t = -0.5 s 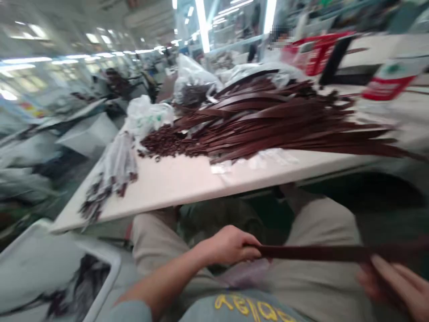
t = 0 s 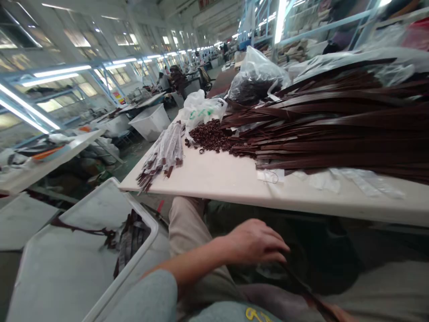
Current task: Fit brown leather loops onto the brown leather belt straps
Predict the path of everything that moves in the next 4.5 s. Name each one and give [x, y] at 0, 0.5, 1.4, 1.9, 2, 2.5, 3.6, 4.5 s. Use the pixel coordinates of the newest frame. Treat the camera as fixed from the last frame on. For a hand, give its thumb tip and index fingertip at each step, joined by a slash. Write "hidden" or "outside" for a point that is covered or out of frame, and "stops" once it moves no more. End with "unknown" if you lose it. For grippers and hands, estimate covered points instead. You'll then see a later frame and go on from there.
brown leather belt strap: [312, 297] [350, 315] outside [372, 313] [369, 316] outside [339, 307] [347, 308]
translucent plastic sleeve: hidden [261, 175] [275, 178] [259, 172] [266, 177] [286, 234] [286, 239] [292, 225]
left hand: [287, 263]/[287, 252] [213, 172]/[208, 162] [273, 190]/[276, 193] [246, 181]/[251, 176] [250, 190]/[257, 185] [290, 286]/[294, 288] [298, 271]/[287, 272] [297, 262]/[282, 260]

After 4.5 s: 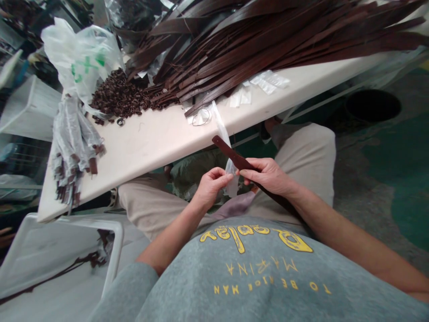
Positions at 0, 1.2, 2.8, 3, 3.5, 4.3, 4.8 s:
brown leather belt strap: [265, 184] [310, 230] [287, 196] [287, 189] [271, 182] [265, 188] [261, 185]
translucent plastic sleeve: [227, 150] [234, 157] [258, 154] [237, 139] [232, 124] [235, 151] [248, 172]
left hand: [233, 176]/[226, 180] [264, 175]/[256, 181] [289, 193]/[286, 185] [283, 181]/[284, 175] [261, 163]/[264, 144] [255, 171]/[257, 156] [243, 171]/[241, 151]
right hand: [239, 173]/[237, 175] [300, 228]/[305, 243] [286, 202]/[278, 209] [282, 196]/[277, 205] [268, 186]/[265, 195] [263, 191]/[263, 200] [264, 190]/[264, 199]

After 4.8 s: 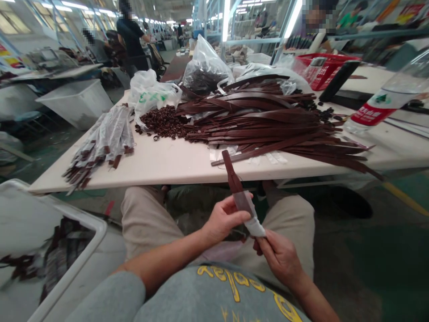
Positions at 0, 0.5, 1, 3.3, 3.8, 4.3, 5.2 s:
brown leather belt strap: [256, 229] [252, 228] [265, 247] hidden hidden [286, 222] [279, 224]
translucent plastic sleeve: [247, 215] [249, 225] [265, 249] hidden hidden hidden [314, 245]
small brown leather loop: hidden hidden hidden hidden [177, 130] [208, 153] [251, 206]
left hand: [248, 210]/[247, 195] [249, 217]/[245, 214] [224, 199]/[225, 198] [183, 138]/[185, 138] [179, 129]/[178, 129] [208, 146]/[208, 150] [254, 212]/[253, 203]
right hand: [257, 236]/[255, 246] [256, 242]/[249, 230] [261, 254]/[261, 256] unknown

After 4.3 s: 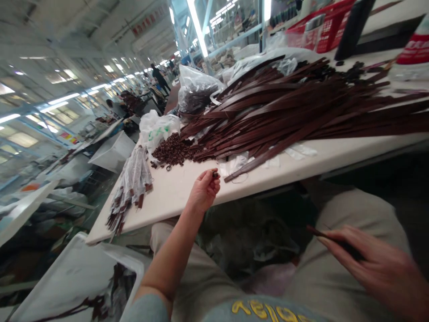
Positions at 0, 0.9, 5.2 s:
brown leather belt strap: [345, 246] [332, 255] hidden
small brown leather loop: [215, 174] [281, 231] hidden
left hand: [212, 167]/[214, 170] [286, 242]/[283, 225] unknown
right hand: [324, 243]/[320, 240] [290, 235]/[288, 241] [323, 155]/[308, 150]

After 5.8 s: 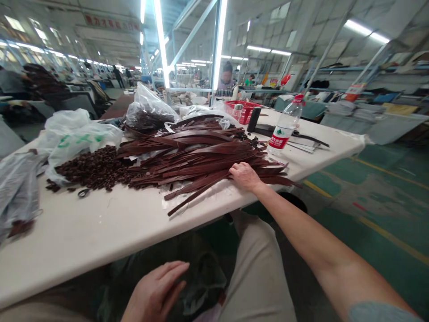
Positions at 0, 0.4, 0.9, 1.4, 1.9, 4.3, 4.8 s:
brown leather belt strap: [231, 174] [234, 204] [235, 294] [225, 294] [242, 283] hidden hidden
left hand: [182, 283]/[189, 267] [192, 266]/[191, 239] [158, 252]/[170, 248] [185, 266]/[193, 260] [153, 261]/[153, 259] unknown
right hand: [230, 175]/[232, 173] [237, 207]/[239, 206] [272, 300]/[273, 306] [212, 294]/[209, 275] [226, 276]/[226, 247] [278, 157]/[278, 157] [275, 157]/[280, 157]

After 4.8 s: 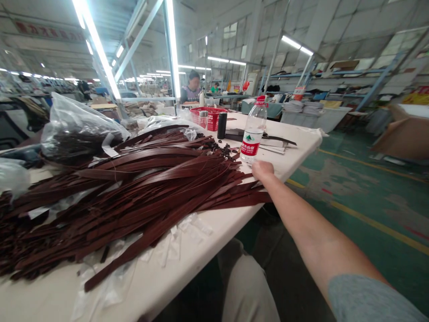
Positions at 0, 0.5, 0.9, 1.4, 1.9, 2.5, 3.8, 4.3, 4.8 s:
small thread snips: hidden hidden outside outside outside outside [272, 229] [280, 153] hidden

